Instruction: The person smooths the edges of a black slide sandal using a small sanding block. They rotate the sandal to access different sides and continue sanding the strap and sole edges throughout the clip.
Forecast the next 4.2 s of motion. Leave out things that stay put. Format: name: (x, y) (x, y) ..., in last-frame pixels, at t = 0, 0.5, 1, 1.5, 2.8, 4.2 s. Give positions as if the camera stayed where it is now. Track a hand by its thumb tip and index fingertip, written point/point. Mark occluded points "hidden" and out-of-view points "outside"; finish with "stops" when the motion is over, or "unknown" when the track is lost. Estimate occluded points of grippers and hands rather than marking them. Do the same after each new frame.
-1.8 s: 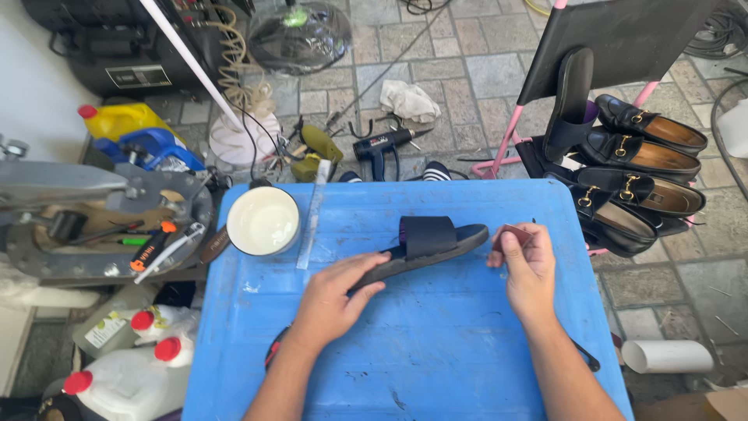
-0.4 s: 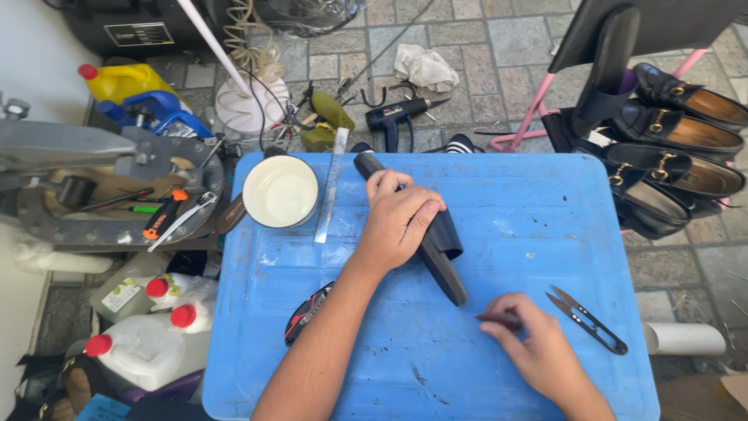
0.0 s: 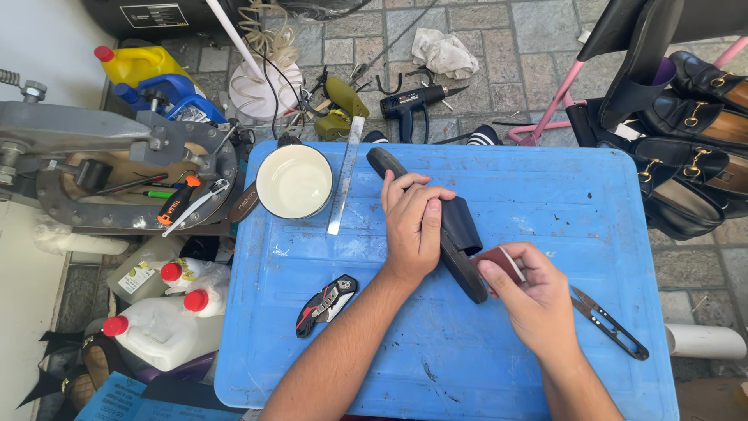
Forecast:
right hand: (488, 267)/(486, 260) (477, 259)/(480, 260) (477, 256)/(481, 255) (474, 258)/(477, 257) (470, 251)/(473, 260) (471, 264)/(480, 282)

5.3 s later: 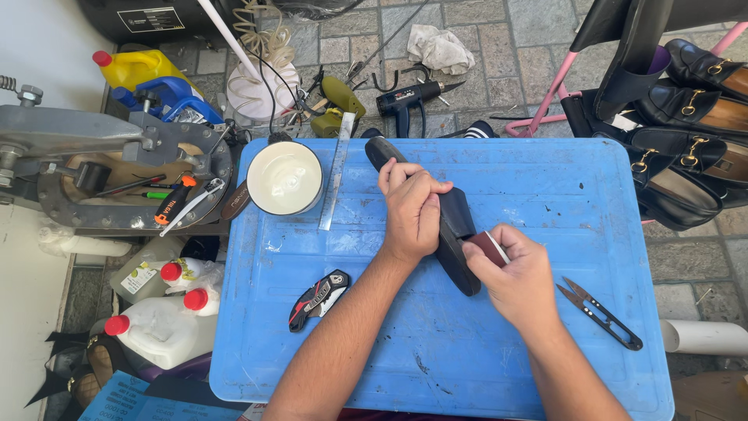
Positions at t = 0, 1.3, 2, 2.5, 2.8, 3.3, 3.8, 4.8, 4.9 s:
small reddish-brown sanding block: (486, 250) (483, 250) (483, 264) (481, 260) (488, 274) (489, 272) (486, 268) (482, 257) (482, 264)
right hand: (467, 247)/(481, 260) (467, 245)/(476, 258) (470, 257)/(474, 264) (469, 252)/(473, 260) (473, 262)/(477, 269) (475, 260)/(480, 268) (473, 256)/(478, 264) (467, 248)/(474, 260) (469, 256)/(472, 258)

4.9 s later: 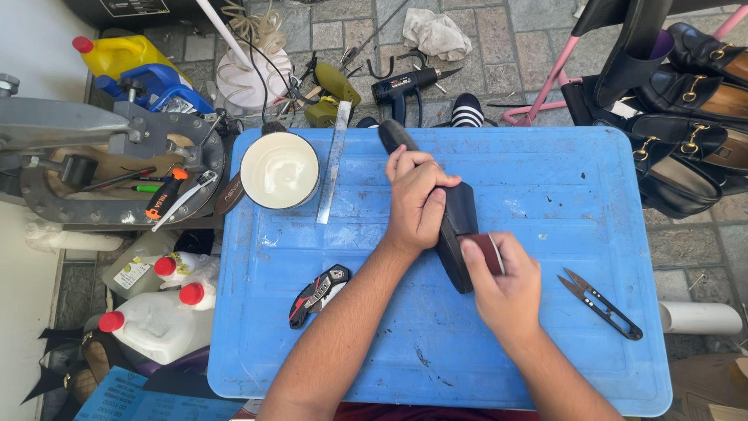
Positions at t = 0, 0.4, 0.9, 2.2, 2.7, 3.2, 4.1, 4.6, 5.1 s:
black slide sandal: (442, 206) (427, 208) (459, 176) (430, 174) (474, 187) (498, 182) (503, 192) (506, 193) (474, 186)
small reddish-brown sanding block: (483, 254) (514, 294) (523, 266) (518, 229) (523, 224) (537, 210) (546, 206) (547, 195) (527, 221)
left hand: (443, 195)/(453, 183) (395, 174)/(412, 161) (439, 191)/(426, 157) (453, 235)/(371, 182) (460, 245)/(405, 188) (466, 242)/(455, 201) (500, 266)/(486, 221) (502, 276)/(456, 190) (487, 260)/(453, 205)
right hand: (469, 246)/(473, 247) (506, 293)/(502, 295) (465, 246)/(517, 249) (524, 229)/(514, 224) (537, 216)/(527, 216) (550, 202)/(539, 207) (556, 202)/(547, 200) (549, 195)/(548, 191) (528, 216)/(526, 208)

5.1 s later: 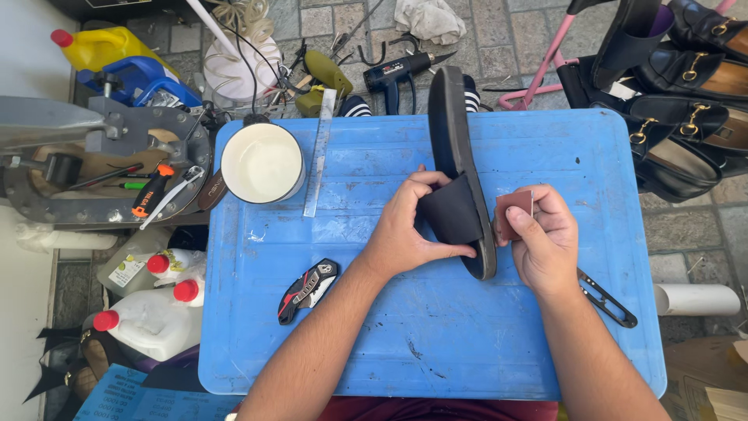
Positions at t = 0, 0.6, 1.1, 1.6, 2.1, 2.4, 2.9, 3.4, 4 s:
black slide sandal: (458, 178) (460, 198) (455, 218) (445, 218) stops
small reddish-brown sanding block: (513, 213) (502, 217) (505, 200) (522, 201) (537, 191) (522, 182) (510, 185) (526, 174) (540, 199)
left hand: (472, 254)/(436, 198) (466, 268)/(439, 208) (410, 251)/(443, 193) (394, 250)/(435, 196) (392, 246)/(433, 185) (396, 249)/(435, 186) (424, 229)/(434, 186) (422, 231)/(440, 189) (381, 207)/(392, 163)
right hand: (515, 208)/(513, 199) (511, 212)/(514, 199) (505, 226)/(512, 181) (511, 205)/(516, 196) (523, 190)/(534, 181) (500, 197)/(516, 174) (488, 208)/(489, 196) (517, 192)/(512, 179) (546, 192)/(544, 187)

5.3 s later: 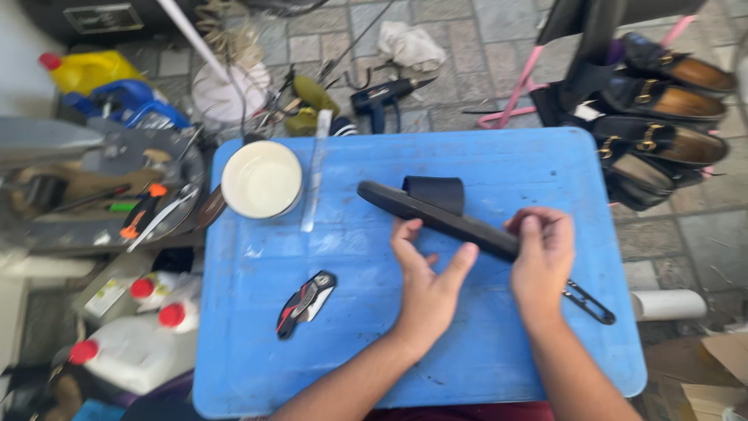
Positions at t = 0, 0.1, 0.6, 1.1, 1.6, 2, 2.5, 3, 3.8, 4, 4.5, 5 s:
black slide sandal: (439, 215) (438, 206) (440, 195) (452, 192) stops
small reddish-brown sanding block: (526, 229) (511, 238) (472, 241) (473, 243) (472, 231) (474, 232) (474, 226) (470, 236) (470, 233) (467, 239) (466, 219) (463, 218)
left hand: (470, 251)/(417, 221) (462, 235)/(415, 209) (438, 190)/(442, 172) (450, 193)/(456, 173) (450, 195)/(455, 175) (452, 197)/(456, 173) (452, 199)/(457, 176) (449, 200)/(455, 178) (436, 197)/(442, 175) (434, 197)/(440, 175) (435, 196)/(442, 175) (442, 197)/(449, 175)
right hand: (530, 217)/(527, 213) (515, 233)/(513, 227) (474, 237)/(470, 226) (471, 233)/(464, 232) (466, 216)/(464, 225) (464, 216)/(466, 226) (462, 210)/(464, 217) (463, 218)/(465, 225) (459, 231)/(460, 195) (460, 235)/(452, 197) (469, 205)/(471, 198) (469, 196)/(475, 197)

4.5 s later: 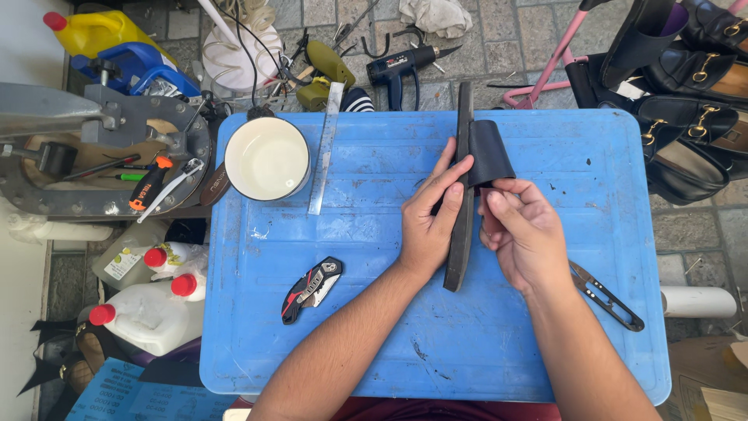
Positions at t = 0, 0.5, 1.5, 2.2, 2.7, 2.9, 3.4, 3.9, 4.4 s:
black slide sandal: (470, 182) (474, 181) (476, 182) (477, 182) (476, 182) (475, 182) (467, 184) (464, 181) (483, 176)
small reddish-brown sanding block: (491, 210) (488, 208) (484, 226) (487, 242) (482, 296) (502, 282) (484, 237) (480, 243) (501, 236)
left hand: (459, 185)/(468, 159) (467, 185)/(476, 160) (473, 188)/(481, 161) (473, 188)/(483, 161) (470, 186)/(478, 160) (474, 190)/(481, 160) (464, 317)/(445, 205) (460, 300)/(453, 253) (464, 298)/(482, 225)
right hand: (497, 195)/(499, 186) (496, 183)/(504, 184) (492, 207)/(508, 205) (491, 222)/(506, 218) (474, 285)/(489, 272) (499, 271)/(514, 257) (482, 239)/(483, 217) (478, 246)/(477, 222) (504, 241)/(516, 214)

